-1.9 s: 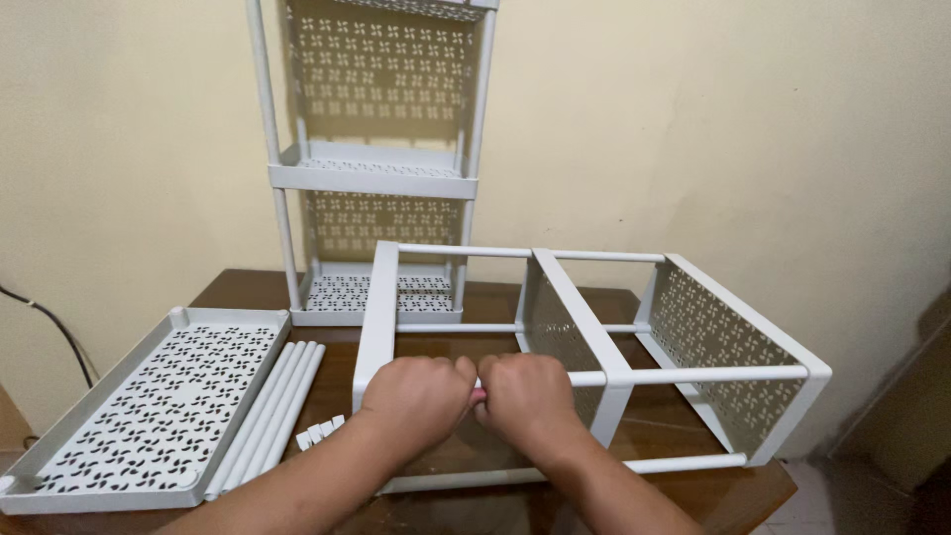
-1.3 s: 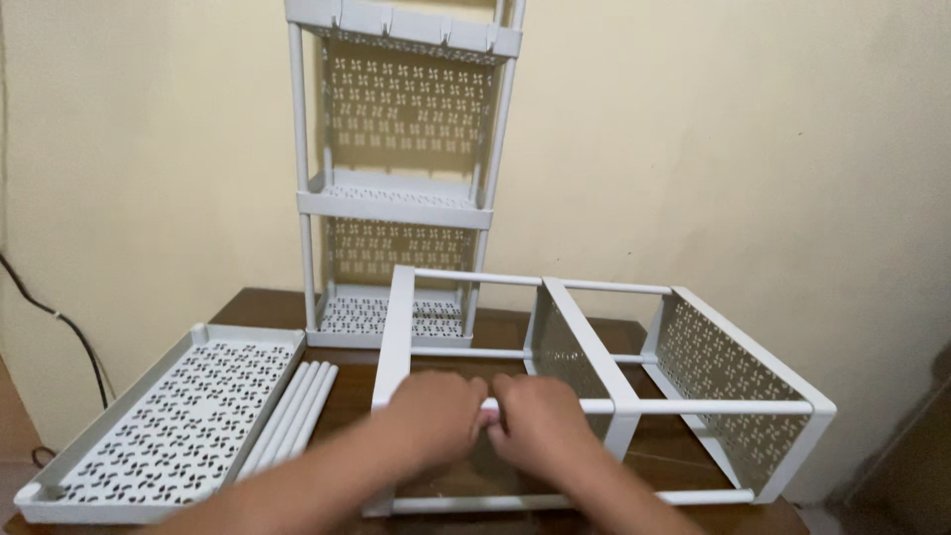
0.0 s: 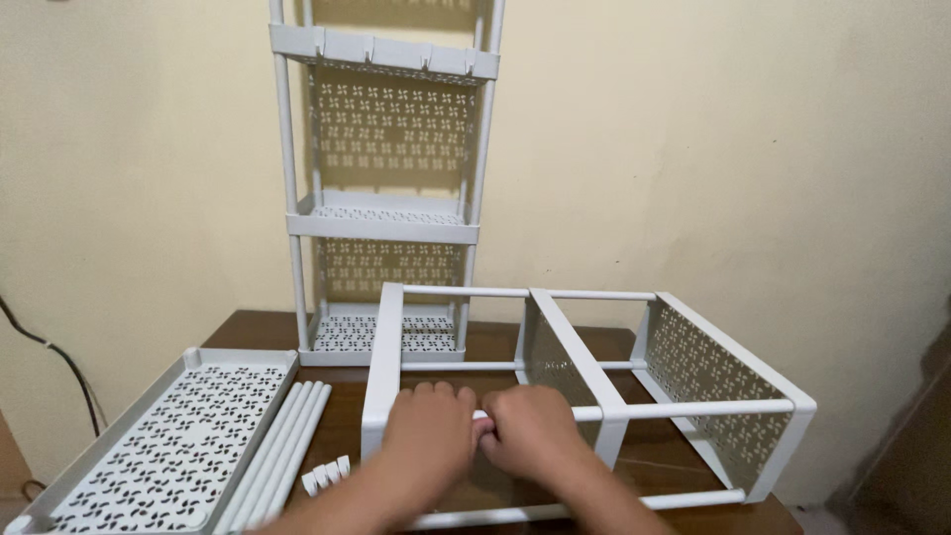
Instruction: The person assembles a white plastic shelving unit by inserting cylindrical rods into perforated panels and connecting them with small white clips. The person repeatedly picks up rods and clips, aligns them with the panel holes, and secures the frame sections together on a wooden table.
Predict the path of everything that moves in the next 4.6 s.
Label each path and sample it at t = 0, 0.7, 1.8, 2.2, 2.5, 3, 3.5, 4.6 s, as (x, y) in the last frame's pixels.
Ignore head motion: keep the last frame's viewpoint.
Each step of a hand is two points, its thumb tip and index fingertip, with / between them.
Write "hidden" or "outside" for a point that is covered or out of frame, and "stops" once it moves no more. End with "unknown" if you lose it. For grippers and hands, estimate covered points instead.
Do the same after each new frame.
left hand: (488, 423)/(458, 412) (470, 422)/(450, 421) (398, 440)/(407, 395) (392, 437)/(398, 395) (392, 430)/(395, 391) stops
right hand: (483, 431)/(500, 430) (485, 425)/(494, 421) (406, 447)/(419, 417) (397, 433)/(419, 422) (394, 428)/(416, 428) (383, 413)/(426, 428) (408, 434)/(403, 374) (459, 439)/(438, 403)

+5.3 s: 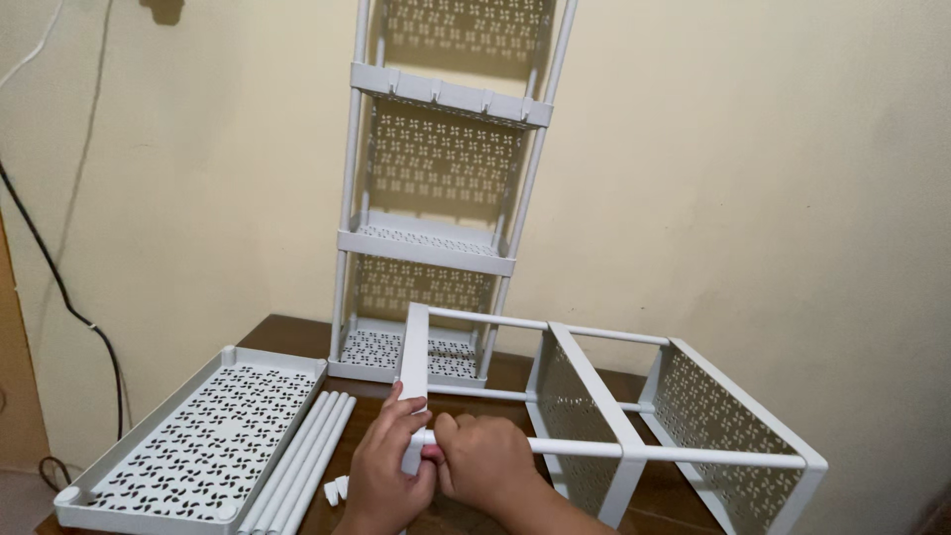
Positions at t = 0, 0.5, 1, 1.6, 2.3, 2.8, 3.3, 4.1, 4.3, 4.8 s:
white plastic shelf frame with rods: (602, 431) (603, 431) (604, 428) (602, 430) (603, 431) (607, 429) (600, 425) (609, 417) (609, 414) (613, 405)
white perforated shelf tray: (412, 401) (410, 398) (409, 394) (411, 396) (406, 398) (403, 409) (407, 402) (413, 386) (415, 382) (420, 369)
left hand: (428, 450)/(427, 418) (422, 447)/(422, 414) (420, 445)/(422, 414) (420, 448)/(423, 416) (416, 446)/(415, 415) (437, 385)/(402, 365) (423, 397)/(400, 377) (426, 404)/(395, 379) (424, 408)/(396, 378) (421, 422)/(387, 385)
right hand: (426, 450)/(449, 440) (420, 426)/(460, 453) (425, 456)/(441, 440) (422, 442)/(437, 452) (407, 437)/(430, 463) (539, 381)/(556, 354) (595, 397)/(584, 356) (608, 399)/(607, 355) (606, 398)/(607, 353) (616, 408)/(618, 362)

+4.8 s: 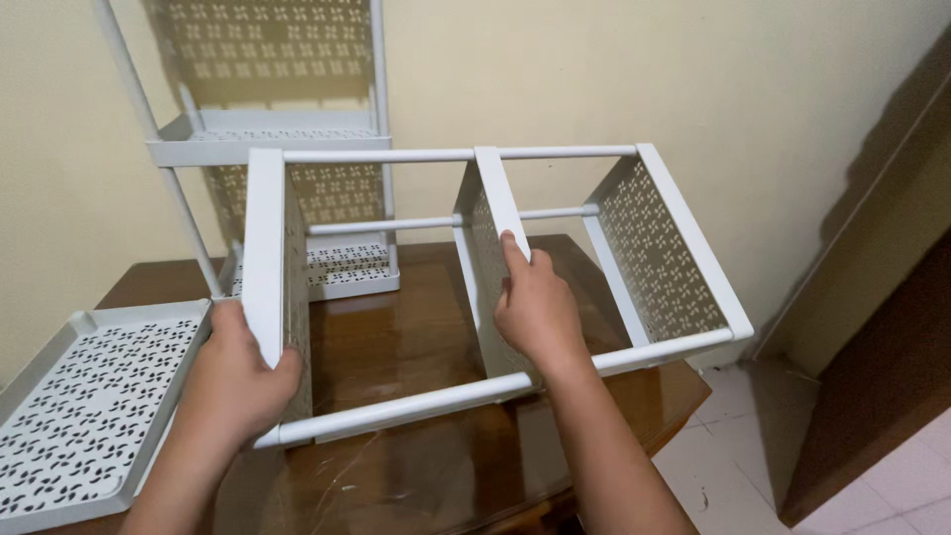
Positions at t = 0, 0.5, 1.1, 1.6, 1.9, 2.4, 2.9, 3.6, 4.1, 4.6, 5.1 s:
white perforated shelf tray: (276, 290) (259, 264) (270, 294) (273, 302) (279, 302) (260, 301) (245, 299) (257, 309) (255, 305) stops
left hand: (291, 348)/(239, 317) (284, 357)/(238, 328) (303, 385)/(268, 371) (308, 394)/(285, 383) (314, 393)/(293, 380) (292, 359)/(225, 326) (383, 245)/(360, 223) (383, 227)/(353, 248) (362, 226)/(338, 221) (342, 237)/(319, 227) (333, 227)/(329, 221)
right hand: (511, 285)/(510, 235) (517, 307)/(524, 245) (509, 352)/(552, 314) (505, 362)/(553, 327) (502, 359)/(549, 323) (467, 363)/(495, 318) (396, 250)/(403, 206) (404, 234)/(432, 239) (392, 236)/(426, 235) (351, 242)/(383, 223) (341, 231)/(379, 232)

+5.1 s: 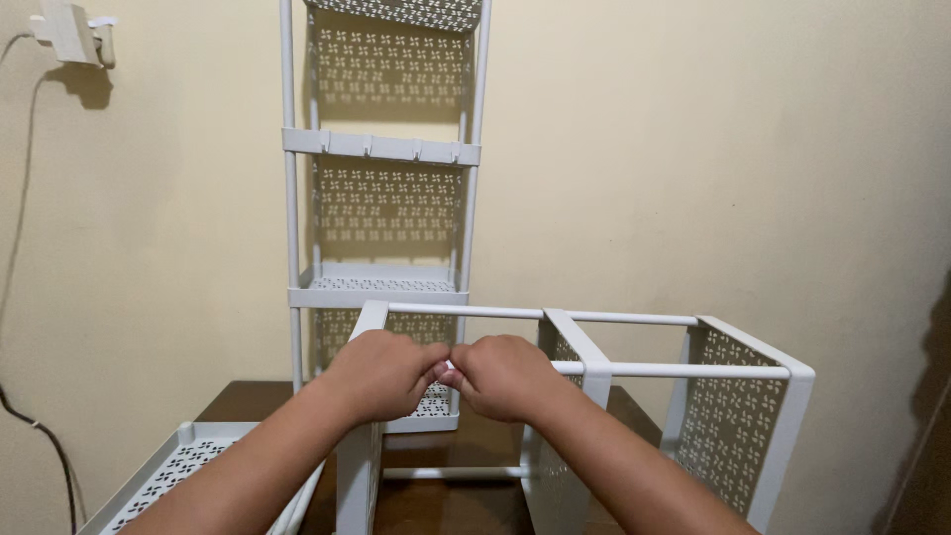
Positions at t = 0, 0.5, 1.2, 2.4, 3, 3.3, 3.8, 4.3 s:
white perforated shelf tray: (360, 434) (366, 431) (364, 428) (363, 428) (356, 432) (356, 434) (353, 423) (350, 407)
left hand: (434, 373)/(430, 368) (434, 374)/(429, 364) (412, 371)/(388, 368) (371, 362)/(375, 349) (368, 356)/(365, 350) (375, 360)/(366, 347) (383, 372)/(362, 344) (372, 418)/(315, 370)
right hand: (441, 376)/(466, 378) (445, 372)/(463, 378) (417, 372)/(448, 371) (380, 371)/(395, 363) (372, 361)/(392, 377) (376, 367)/(402, 382) (389, 374)/(404, 358) (444, 513)/(445, 481)

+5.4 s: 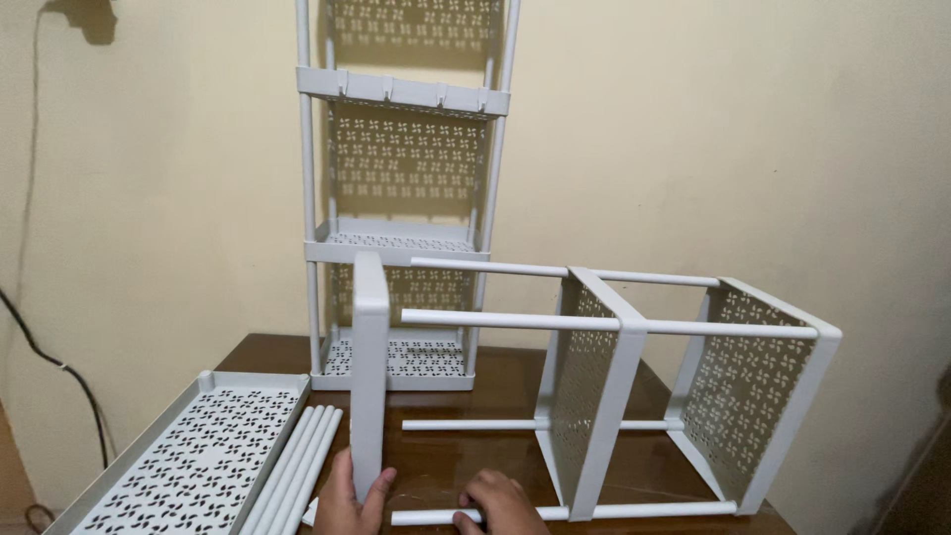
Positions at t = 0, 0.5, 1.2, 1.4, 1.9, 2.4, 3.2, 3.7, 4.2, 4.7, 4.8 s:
white plastic shelf frame with rods: (591, 394) (590, 391) (601, 391) (588, 382) (580, 360) stops
white perforated shelf tray: (369, 374) (332, 391) (331, 391) (331, 391) (337, 387) (357, 373) (362, 378) (391, 370) (386, 379) stops
bunch of small white clips: (311, 513) (311, 513) (311, 513) (311, 513) (311, 513) (311, 513) (311, 513) (311, 513) (338, 495) hidden hidden
left hand: (388, 472)/(366, 445) (378, 468)/(353, 441) (372, 470)/(346, 440) (371, 470)/(345, 442) (377, 476)/(355, 446) (387, 474)/(372, 456) (384, 477)/(386, 447) (389, 500)/(403, 458) (343, 510)/(334, 453) (352, 502)/(350, 487) (353, 511)/(347, 505)
right hand: (456, 520)/(468, 508) (449, 523)/(457, 487) (580, 466)/(621, 424) (585, 454)/(606, 417) (587, 436)/(602, 411) (513, 477)/(529, 444) (382, 507)/(403, 434) (404, 495)/(422, 437) (419, 493)/(434, 440) (431, 491)/(441, 438) (432, 490)/(442, 437)

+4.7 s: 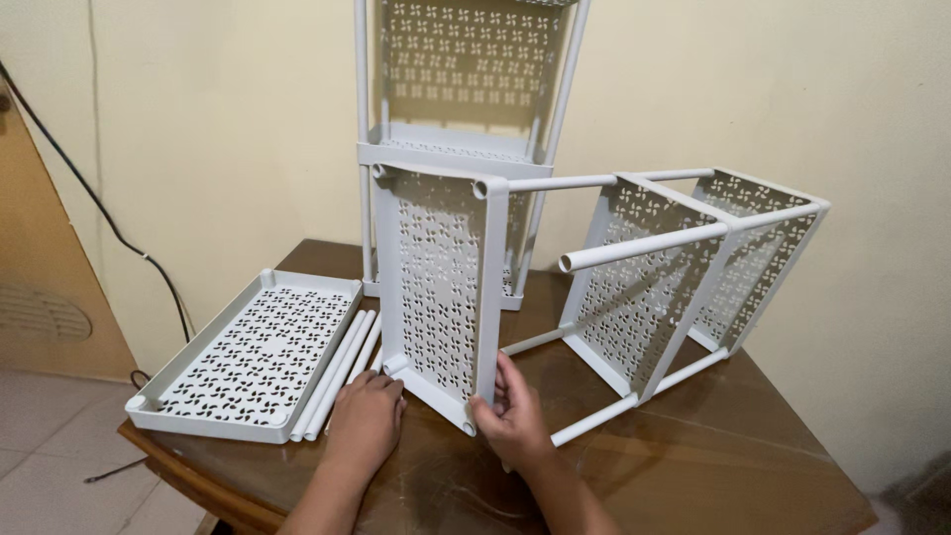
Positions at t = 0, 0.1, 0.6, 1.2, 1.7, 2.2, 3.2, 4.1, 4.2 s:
white perforated shelf tray: (438, 294) (439, 294) (434, 293) (420, 284) (456, 330) (478, 375) stops
bunch of small white clips: hidden hidden hidden hidden (407, 414) (401, 403) (367, 432) stops
left hand: (401, 400)/(399, 387) (402, 407)/(396, 402) (414, 416)/(399, 403) (418, 419)/(399, 404) (411, 421)/(399, 409) (403, 408)/(394, 399) (495, 424)/(493, 396) (512, 436)/(502, 395) (508, 426)/(496, 385)
right hand: (475, 399)/(487, 352) (476, 397)/(488, 352) (492, 385)/(504, 340) (489, 326)/(485, 283) (532, 333)/(520, 307) (549, 388)/(538, 366) (519, 408)/(521, 382) (527, 416)/(514, 389) (525, 414)/(513, 389)

